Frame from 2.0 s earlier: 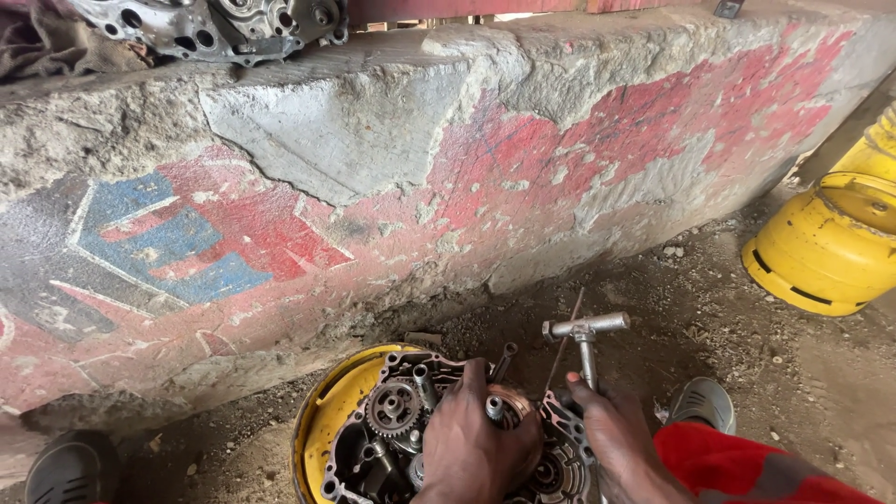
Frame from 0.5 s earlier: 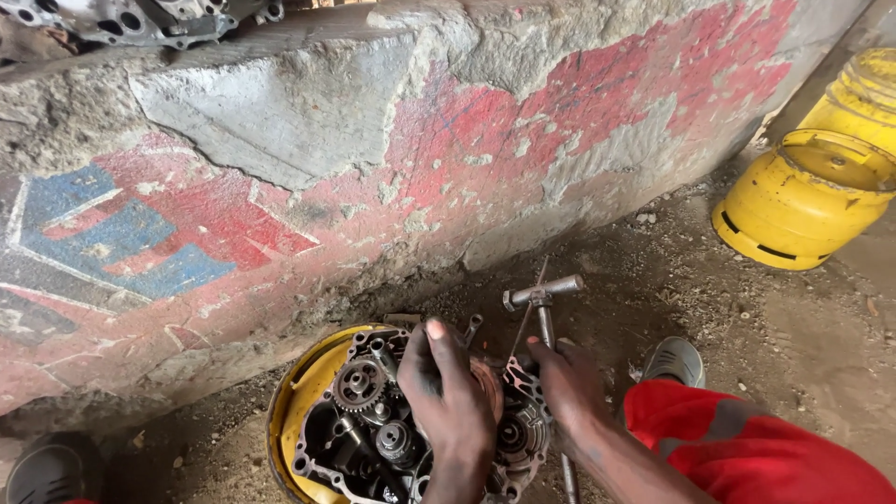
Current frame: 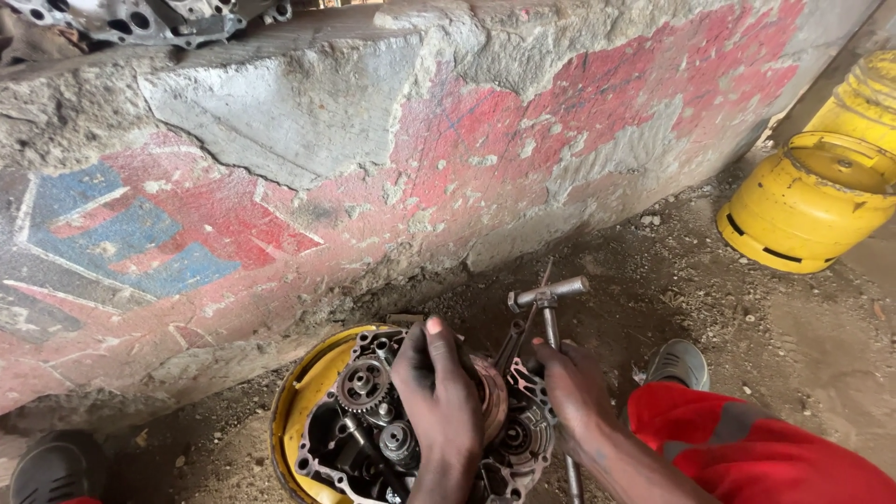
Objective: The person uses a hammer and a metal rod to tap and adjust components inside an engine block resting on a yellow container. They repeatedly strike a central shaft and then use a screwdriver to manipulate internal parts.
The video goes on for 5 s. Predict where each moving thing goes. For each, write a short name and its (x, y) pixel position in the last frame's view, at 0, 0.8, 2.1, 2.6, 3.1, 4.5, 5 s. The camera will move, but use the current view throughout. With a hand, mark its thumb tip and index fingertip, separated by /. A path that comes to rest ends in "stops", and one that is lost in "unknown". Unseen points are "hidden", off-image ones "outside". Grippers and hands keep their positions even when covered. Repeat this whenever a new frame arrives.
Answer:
open engine crankcase half with gears: (423, 424) (420, 421) (425, 419) (422, 419) (426, 419) (444, 427) (452, 422)
T-shaped metal hammer: (554, 351) (553, 348) (553, 345) (552, 345) (553, 347) (565, 352) (574, 356)
left hand: (438, 320)/(462, 361) (442, 306)/(456, 364) (446, 310)/(446, 326) (436, 310)/(455, 364) (422, 312)/(462, 353) (498, 359)/(499, 337) (501, 356)/(498, 342)
right hand: (537, 345)/(534, 373) (529, 344)/(550, 371) (533, 343)/(550, 369) (535, 345)/(540, 367) (527, 345)/(547, 367) (537, 359)/(538, 356) (544, 369)/(543, 355)

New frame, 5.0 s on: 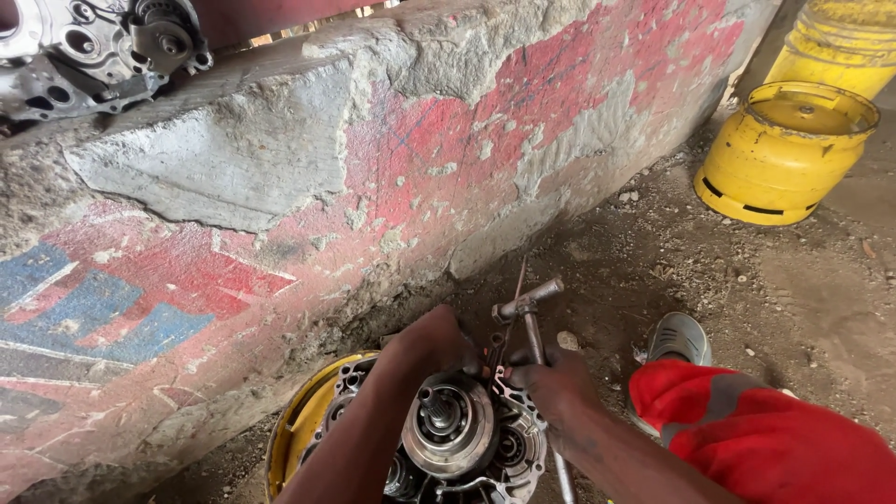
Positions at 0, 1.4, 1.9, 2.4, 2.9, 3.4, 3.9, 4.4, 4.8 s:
open engine crankcase half with gears: (427, 451) (412, 466) (402, 452) (402, 452) (370, 450) (305, 466) (325, 461) (330, 456) (313, 457)
T-shaped metal hammer: (540, 361) (528, 373) (517, 371) (511, 383) (468, 337) (404, 358) (424, 358) (425, 353) (416, 339)
crankshaft with round flywheel and bearing: (449, 423) (340, 416) stops
left hand: (470, 373)/(467, 358) (273, 435)/(256, 443) (304, 428)/(312, 472) (307, 426)/(296, 466) (275, 451)/(290, 472) (197, 485)/(215, 503) (218, 462)/(229, 499) (227, 472)/(243, 492) (200, 468)/(212, 498)
right hand: (512, 380)/(510, 366) (516, 385)/(503, 378) (488, 372)/(495, 396) (481, 377)/(491, 405) (437, 340)/(457, 365) (386, 344)/(400, 373) (401, 349)/(415, 377) (399, 346)/(420, 374) (391, 333)/(407, 361)

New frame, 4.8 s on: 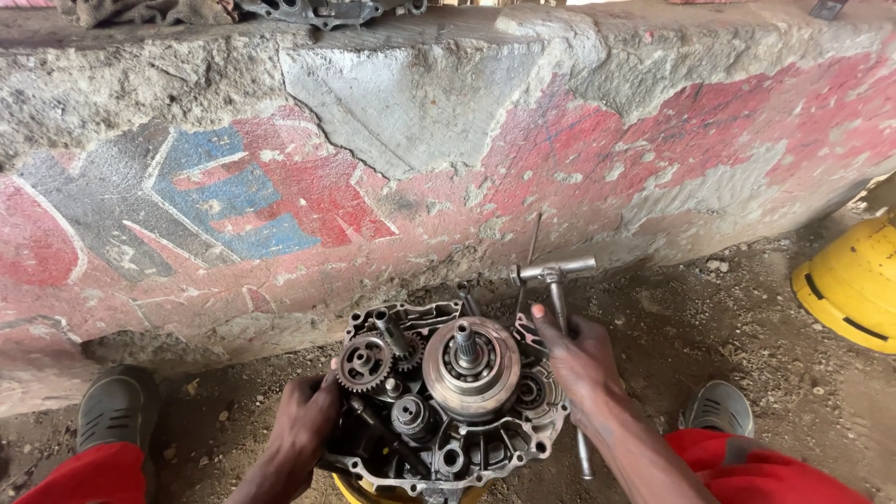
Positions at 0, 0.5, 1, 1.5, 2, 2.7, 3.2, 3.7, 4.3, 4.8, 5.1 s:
open engine crankcase half with gears: (444, 402) (501, 416) (504, 418) (493, 410) (496, 401) (499, 400) (504, 402) stops
T-shaped metal hammer: (564, 330) (614, 367) (610, 369) (600, 365) (603, 355) (603, 348) (604, 344) stops
left hand: (342, 373)/(349, 404) (403, 371)/(415, 407) (397, 391)/(387, 383) (426, 436)/(395, 391) (441, 427)/(426, 378) (441, 394)/(404, 400) (432, 390)/(411, 384) (437, 386)/(422, 395) (449, 415)/(428, 411) (446, 392)/(430, 406) (447, 388)/(433, 408)
right hand: (541, 316)/(548, 347) (590, 355)/(591, 366) (605, 348)/(600, 367) (599, 346)/(589, 371) (586, 353)/(589, 367) (587, 349)/(591, 369) (589, 343)/(590, 357) (590, 345)/(592, 354) (592, 347)/(603, 364) (590, 344)/(601, 362) (591, 342)/(599, 358)

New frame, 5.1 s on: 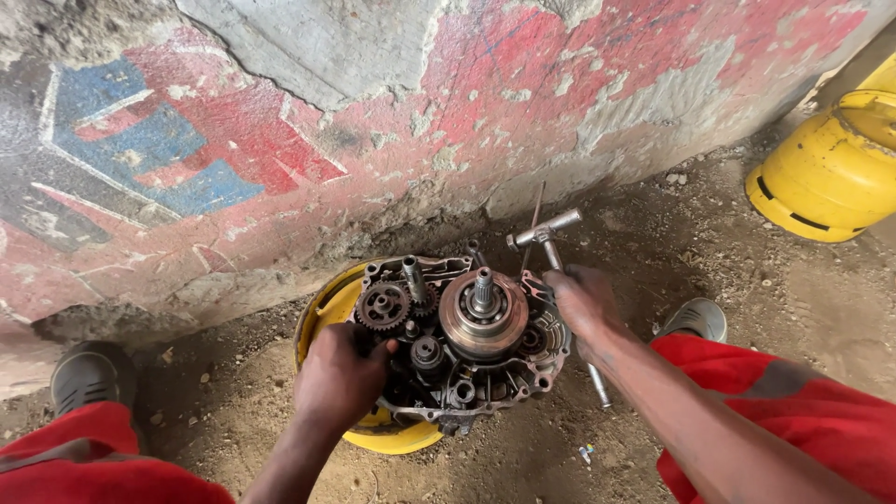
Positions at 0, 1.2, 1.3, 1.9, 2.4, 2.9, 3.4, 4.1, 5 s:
open engine crankcase half with gears: (455, 344) (450, 347) (448, 346) (456, 345) (482, 348) (449, 363) stops
T-shaped metal hammer: (561, 276) (563, 282) (561, 279) (562, 283) (573, 283) (562, 276) (403, 374) (402, 403) (447, 428)
steel balancer shaft with counterweight: hidden (384, 375) (386, 377) (386, 370) (368, 374) (386, 401) (340, 415) (274, 393) (418, 347)
left hand: (397, 344)/(386, 365) (396, 334)/(392, 368) (406, 337)/(392, 373) (395, 326)/(374, 364) (347, 297)/(393, 325) (378, 325)/(401, 351) (333, 329)/(346, 360) (266, 287)/(303, 341) (338, 319)/(413, 321)
right hand: (546, 279)/(553, 294) (546, 281)/(565, 299) (547, 281)/(565, 299) (549, 281)/(551, 284) (561, 286)/(556, 294) (560, 283)/(565, 283) (431, 384)/(424, 355) (418, 421)/(399, 386) (428, 385)/(419, 345)

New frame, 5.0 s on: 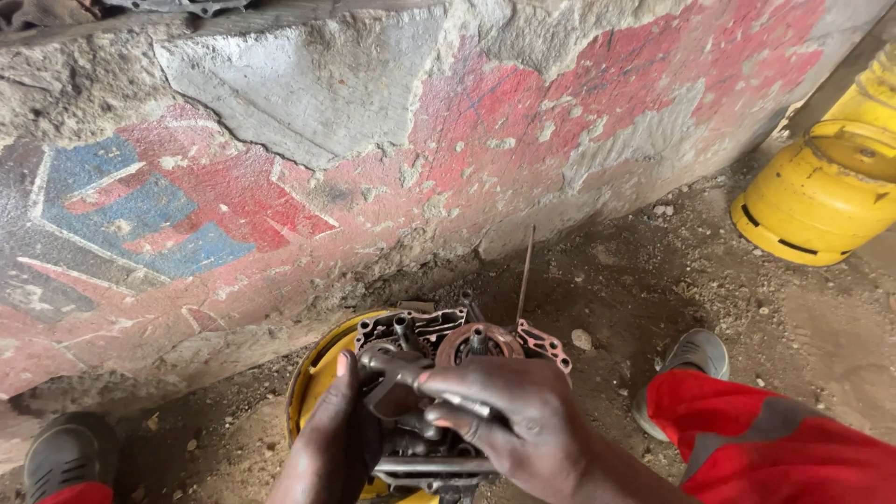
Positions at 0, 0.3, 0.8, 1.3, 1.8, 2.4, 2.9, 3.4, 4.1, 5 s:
steel balancer shaft with counterweight: (424, 381) (574, 275) (559, 338) (562, 352) (563, 357) (559, 353) (556, 364) (558, 366) (565, 356) (563, 357)
left hand: (346, 358)/(417, 356) (478, 413)/(442, 313) (503, 420)/(462, 302) (491, 423)/(463, 305) (491, 420)/(467, 303) stops
right hand: (437, 417)/(427, 378) (596, 253)/(580, 260) (560, 312)/(571, 336) (548, 335)/(562, 355) (546, 340)/(566, 362) (540, 332)/(566, 331) (536, 370)/(569, 360) (559, 374)/(537, 380) (585, 365)/(558, 353) (586, 363)/(557, 351)

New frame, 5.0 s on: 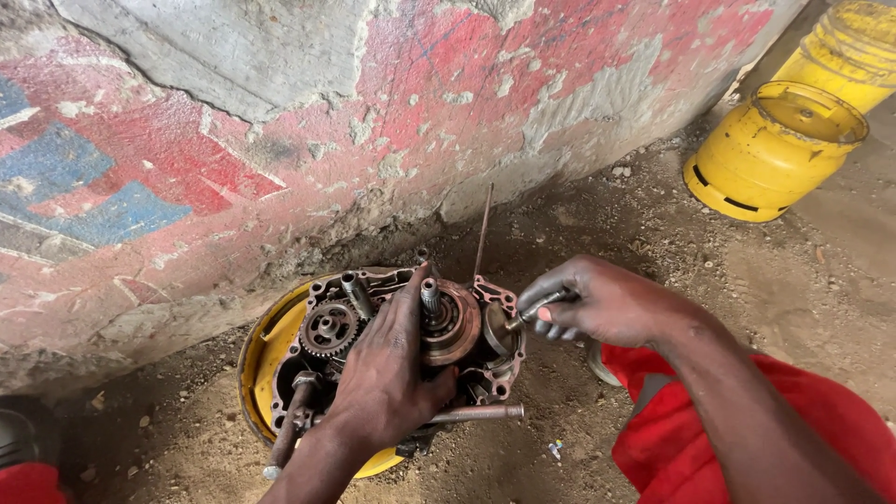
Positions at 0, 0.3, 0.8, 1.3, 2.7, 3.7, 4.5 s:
crankshaft with round flywheel and bearing: (440, 322) (441, 321) (439, 319) (440, 320) (441, 323) (444, 325) (461, 323)
left hand: (452, 377)/(421, 264) (454, 374)/(422, 263) (452, 374)/(423, 263) (455, 373)/(424, 263) (438, 313)/(452, 286) (445, 296)/(439, 277) (429, 246)/(453, 291)
right hand: (543, 322)/(515, 312) (524, 329)/(516, 318) (511, 339)/(509, 333) (515, 339)/(508, 325) (532, 313)/(528, 320) (527, 313)/(526, 321) (539, 307)/(528, 293)

